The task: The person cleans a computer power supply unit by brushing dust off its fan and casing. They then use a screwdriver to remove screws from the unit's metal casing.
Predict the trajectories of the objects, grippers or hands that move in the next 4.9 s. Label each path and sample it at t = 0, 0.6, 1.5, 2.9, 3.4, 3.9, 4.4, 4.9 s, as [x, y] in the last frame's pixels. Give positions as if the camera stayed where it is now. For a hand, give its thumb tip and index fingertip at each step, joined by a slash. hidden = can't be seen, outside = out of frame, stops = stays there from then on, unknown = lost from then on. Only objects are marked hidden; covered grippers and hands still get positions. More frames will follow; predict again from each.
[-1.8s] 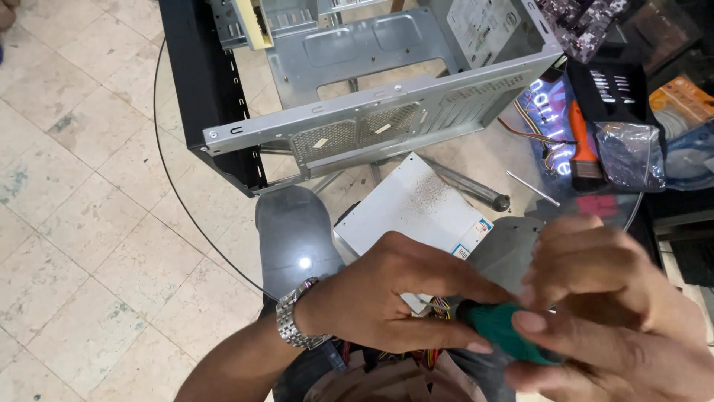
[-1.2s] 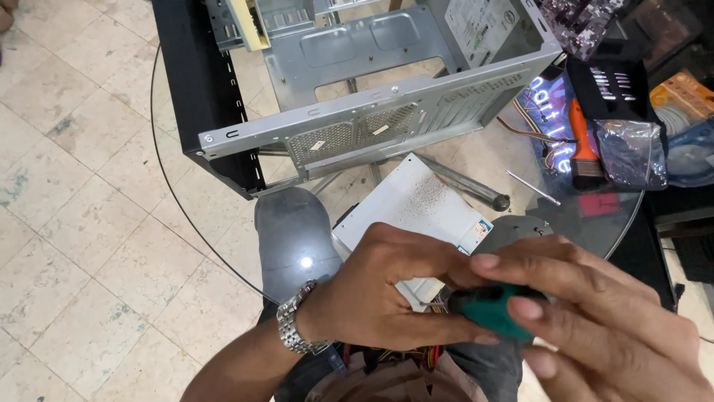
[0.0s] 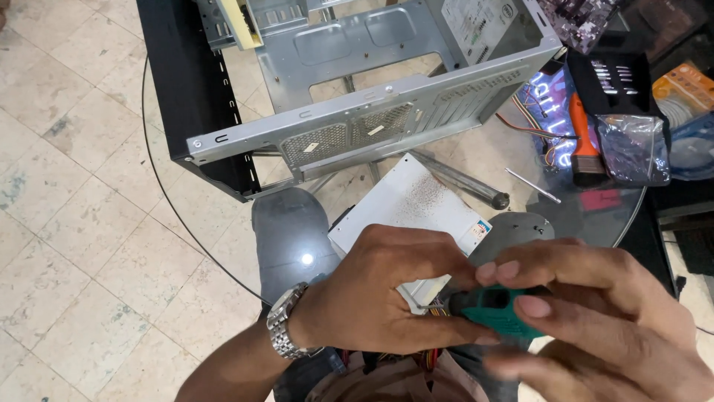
green-handled screwdriver: [491, 309] [496, 304] [510, 303] [696, 305] [713, 318] [661, 282] [607, 289] [404, 296]
gray power supply unit with cables: [409, 226] [409, 226] [409, 226] [409, 226] [409, 226] [399, 246] [409, 250] [391, 254]
left hand: [486, 338]/[477, 290] [486, 331]/[477, 289] [499, 340]/[498, 290] [491, 202]/[485, 212] [510, 198]/[492, 191] [415, 287]/[436, 183] [430, 271]/[400, 176] [370, 342]/[381, 236]
right hand: [503, 366]/[525, 295] [531, 346]/[537, 276] [551, 338]/[531, 263] outside outside [709, 275]/outside [630, 307]/outside [417, 307]/[448, 269]

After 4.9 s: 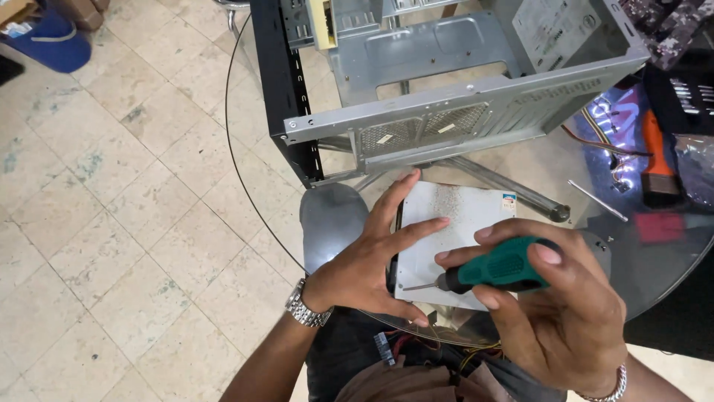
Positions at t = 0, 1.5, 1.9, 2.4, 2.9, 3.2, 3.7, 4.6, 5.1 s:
green-handled screwdriver: [485, 271] [433, 267] [443, 269] [434, 285] [429, 283] [434, 276] [428, 281] [438, 276] [456, 278]
left hand: [427, 326]/[448, 224] [412, 293]/[451, 235] [436, 308]/[450, 245] [430, 312]/[429, 243] [430, 312]/[413, 285] [427, 312]/[433, 262] [422, 318]/[436, 264] [430, 302]/[423, 266] [442, 305]/[445, 259]
right hand: [491, 288]/[542, 243] [452, 298]/[439, 255] [466, 298]/[434, 252] [432, 322]/[429, 263] [435, 318]/[406, 275] [423, 326]/[417, 272] [431, 318]/[423, 260] [433, 304]/[435, 254] [461, 297]/[439, 259]

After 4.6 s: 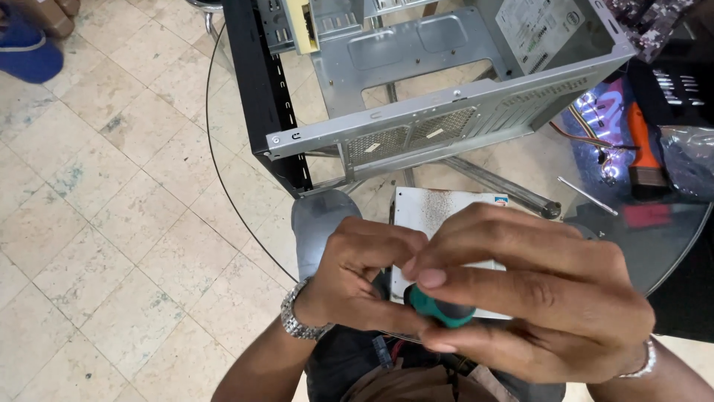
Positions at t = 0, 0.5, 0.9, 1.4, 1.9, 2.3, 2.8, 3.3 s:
green-handled screwdriver: [435, 304] [454, 307] [463, 281] [597, 272] [660, 257] [690, 250] [638, 210] [631, 191]
gray power supply unit with cables: [446, 237] [446, 237] [446, 237] [446, 237] [446, 237] [446, 237] [446, 237] [456, 255]
left hand: [427, 329]/[419, 288] [440, 329]/[441, 281] [427, 329]/[440, 283] [450, 299]/[445, 287] [547, 226]/[527, 224] [543, 199]/[539, 191] [559, 275]/[547, 203] [437, 330]/[405, 188]
right hand: [431, 339]/[431, 287] [460, 332]/[436, 294] [476, 309]/[471, 241] [670, 297]/[706, 235] unknown

